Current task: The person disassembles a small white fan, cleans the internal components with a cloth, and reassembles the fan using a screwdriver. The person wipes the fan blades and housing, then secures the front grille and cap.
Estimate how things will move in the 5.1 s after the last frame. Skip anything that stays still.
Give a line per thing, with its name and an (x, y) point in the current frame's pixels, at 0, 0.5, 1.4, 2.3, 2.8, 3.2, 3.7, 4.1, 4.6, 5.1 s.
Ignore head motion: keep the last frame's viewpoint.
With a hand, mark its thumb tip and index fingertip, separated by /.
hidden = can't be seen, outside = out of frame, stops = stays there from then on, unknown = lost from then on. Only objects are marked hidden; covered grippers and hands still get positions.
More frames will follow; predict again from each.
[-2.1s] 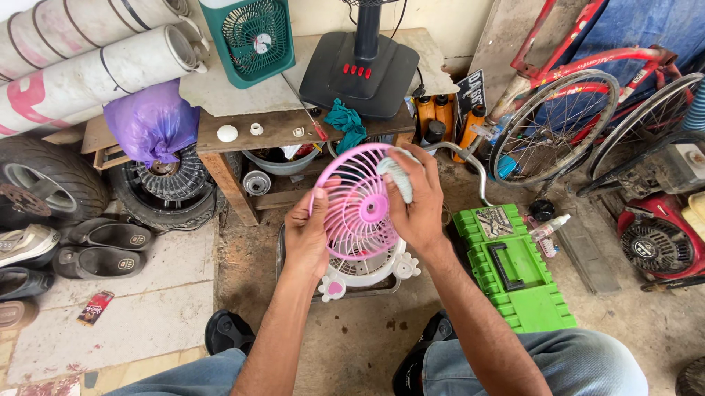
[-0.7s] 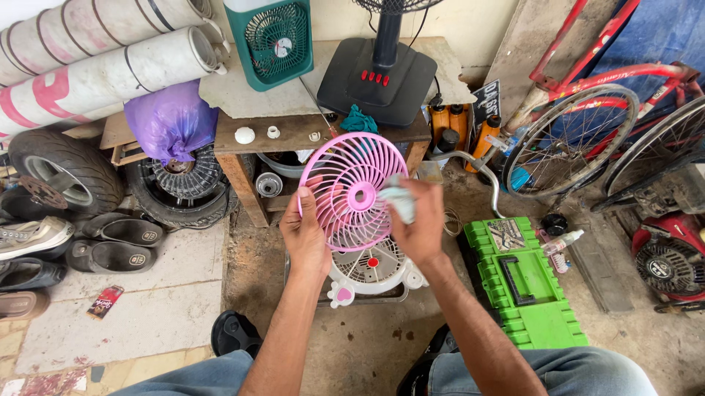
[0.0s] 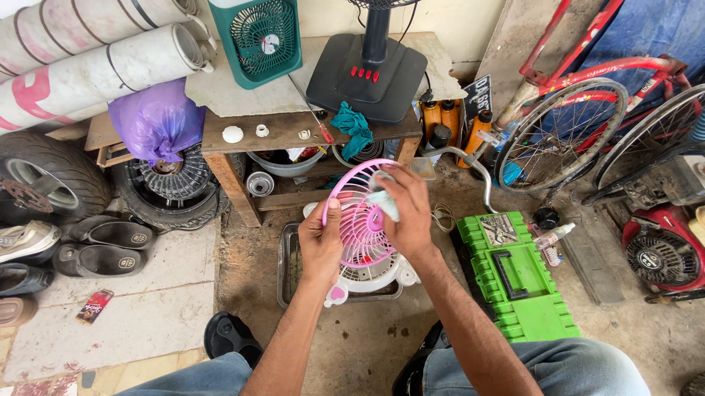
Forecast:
pink round fan grille: (366, 213) (362, 211) (343, 208) (362, 238) (362, 238) (362, 239) (363, 240) (364, 241) (361, 246) (361, 246)
pale blue cloth: (383, 198) (436, 182) (395, 96) stops
left hand: (335, 203)/(351, 198) (320, 199)/(334, 197) (302, 198)/(318, 199) (336, 229)/(321, 224) (374, 261)/(350, 218) (370, 265)/(354, 216) (369, 267)/(354, 219) (370, 268)/(355, 221) (325, 204)/(311, 179) (273, 136)/(267, 129)
right hand: (376, 199)/(375, 178) (446, 171)/(452, 167) (401, 112)/(413, 92) (393, 220)/(397, 210) (379, 254)/(379, 215) (381, 258)/(382, 220) (382, 259)/(383, 220) (381, 259)/(384, 221) (349, 210)/(353, 190) (299, 162)/(301, 144)

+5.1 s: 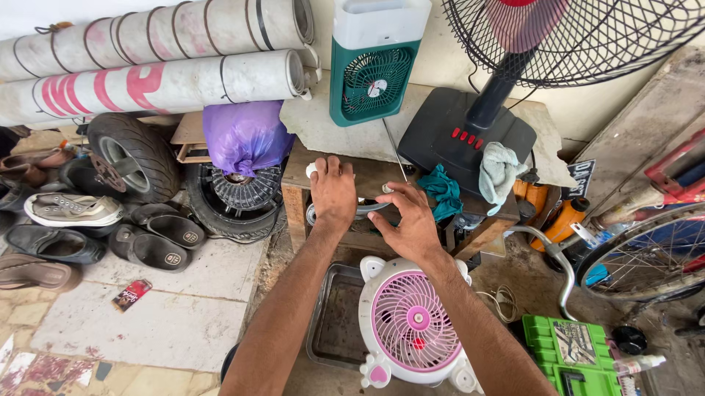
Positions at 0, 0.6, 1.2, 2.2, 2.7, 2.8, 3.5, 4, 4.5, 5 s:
dark teal cloth: (441, 191) (435, 186) (480, 231) (468, 340) (571, 346) (554, 336) (470, 351) (500, 344) (480, 349) (487, 348)
white plastic ring nut: (357, 172) (373, 174) (424, 208) (446, 310) (448, 324) (444, 319) (462, 322) (450, 301) (444, 300) (462, 332)
left hand: (349, 179)/(346, 170) (373, 174)/(366, 176) (410, 197)/(421, 206) (433, 308)/(442, 295) (434, 314)/(448, 312) (435, 315)/(447, 299) (454, 328)/(457, 313) (440, 306)/(449, 299) (434, 313)/(435, 296) (460, 344)/(463, 307)
right hand: (373, 217)/(380, 199) (431, 191)/(451, 171) (490, 196)/(489, 197) (459, 341)/(453, 314) (561, 315)/(557, 300) (550, 312)/(542, 294) (470, 307)/(459, 308) (484, 322)/(484, 315) (452, 334)/(460, 314) (464, 338)/(458, 320)

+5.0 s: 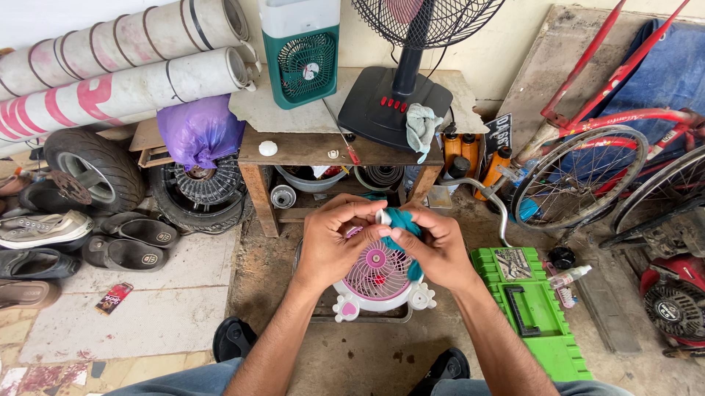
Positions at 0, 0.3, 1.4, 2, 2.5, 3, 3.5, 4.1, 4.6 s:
dark teal cloth: (404, 229) (412, 224) (425, 208) (398, 236) (408, 224) (422, 215) (432, 222) (370, 179) (295, 112)
white plastic ring nut: (383, 218) (384, 220) (375, 206) (385, 215) (371, 204) (360, 210) (378, 223) (326, 193) (288, 187)
left hand: (386, 231)/(384, 203) (380, 221)/(386, 209) (366, 203)/(376, 205) (389, 225)/(381, 214) (374, 212)/(368, 199) (361, 210)/(361, 202) (381, 223)/(382, 216) (327, 191)/(330, 189) (290, 185)/(294, 181)
right hand: (393, 233)/(387, 221) (407, 232)/(407, 215) (419, 207)/(422, 194) (389, 220)/(389, 218) (403, 213)/(402, 211) (423, 198)/(419, 202) (432, 213)/(436, 213) (370, 178)/(371, 167) (298, 116)/(305, 103)

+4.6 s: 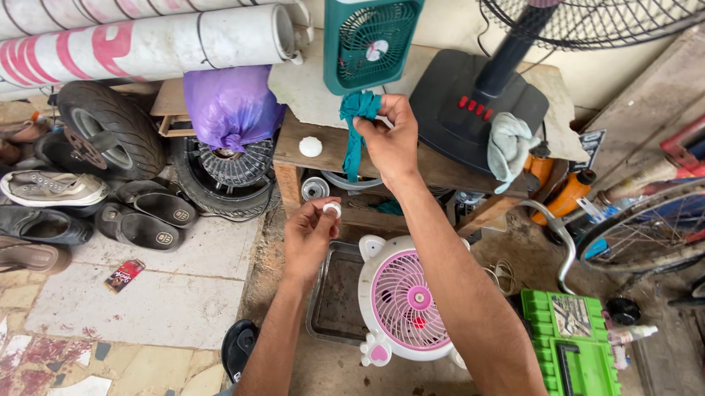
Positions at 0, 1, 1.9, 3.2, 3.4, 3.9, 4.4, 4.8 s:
pale blue cloth: (510, 146) (503, 142) (567, 239) (533, 357) (496, 342) (512, 357) (506, 357) (514, 351)
dark teal cloth: (357, 121) (350, 158) stops
white plastic ring nut: (332, 209) (413, 213) (456, 223) (477, 331) (477, 334) (476, 340) (474, 328) (478, 325)
left hand: (334, 208)/(339, 201) (409, 211)/(413, 206) (451, 224)/(465, 204) (468, 325)/(468, 333) (484, 342)/(475, 338) (479, 339)/(474, 344) (458, 321)/(472, 330) (476, 323)/(481, 305)
right hand: (357, 121)/(369, 106) (490, 143)/(532, 127) (646, 208)/(571, 177) (523, 339)/(528, 317) (486, 317)/(481, 309) (491, 343)/(493, 334) (488, 342)/(488, 327) (496, 336)/(506, 327)

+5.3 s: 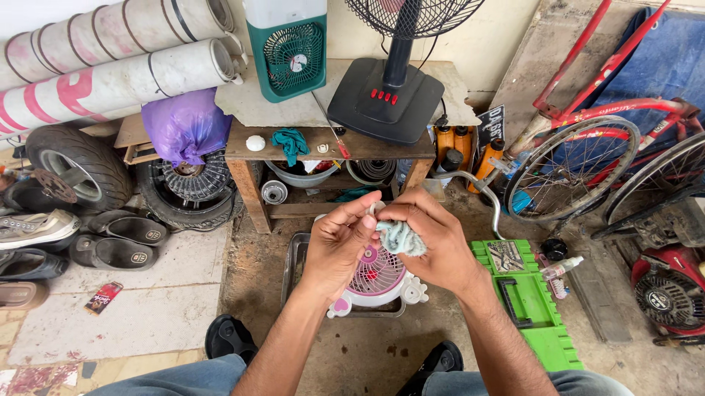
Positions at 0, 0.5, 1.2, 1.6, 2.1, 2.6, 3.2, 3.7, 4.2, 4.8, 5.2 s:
pale blue cloth: (399, 235) (411, 231) (405, 226) (408, 230) (389, 235) (408, 192) (402, 123) (402, 117) stops
white plastic ring nut: (379, 222) (379, 224) (375, 220) (372, 212) (367, 202) (364, 194) (359, 166) (368, 166) (390, 205) (383, 241) (372, 245)
left hand: (373, 219)/(378, 196) (383, 238)/(386, 212) (376, 229)/(387, 206) (378, 217)/(382, 208) (367, 221)/(367, 215) (360, 198)/(363, 195) (357, 169)/(358, 171) (366, 174)/(364, 175) (368, 213)/(362, 209) (380, 268)/(360, 227) (382, 269)/(363, 228)
right hand: (389, 242)/(383, 214) (390, 228)/(397, 212) (392, 226)/(397, 210) (395, 214)/(393, 200) (374, 223)/(375, 218) (420, 174)/(416, 156) (372, 150)/(383, 123) (374, 154)/(364, 156) (396, 207)/(389, 197) (386, 241)/(381, 236) (371, 246)/(368, 240)

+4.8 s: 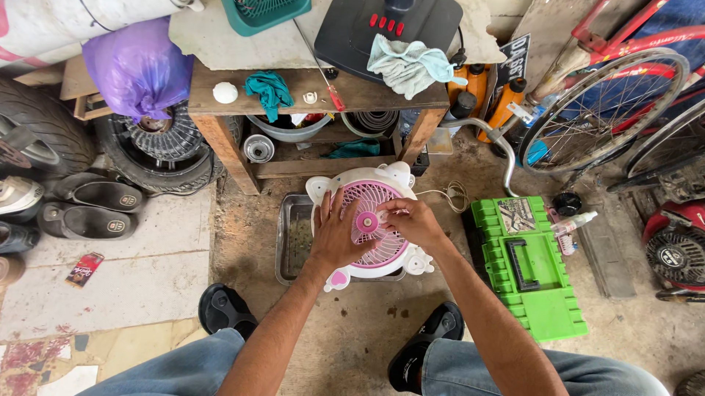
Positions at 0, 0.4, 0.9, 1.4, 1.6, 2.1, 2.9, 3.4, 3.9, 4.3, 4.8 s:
white plastic ring nut: (383, 217) (370, 221) stops
left hand: (379, 246)/(357, 199) (381, 246)/(360, 199) (377, 248)/(362, 197) (376, 250)/(363, 198) (372, 251)/(365, 198) (367, 253)/(369, 198) (369, 254)/(369, 198) (365, 253)/(368, 199) (349, 234)/(348, 193) (320, 139)/(313, 112) (316, 110)/(315, 101)
right hand: (387, 216)/(380, 210) (370, 221)/(366, 214) (373, 218)/(366, 215) (375, 223)/(367, 211) (376, 227)/(368, 216) (379, 225)/(373, 214) (377, 225)/(376, 216) (373, 226)/(374, 215) (369, 208)/(371, 191) (346, 181)/(349, 164) (350, 160)/(351, 147)

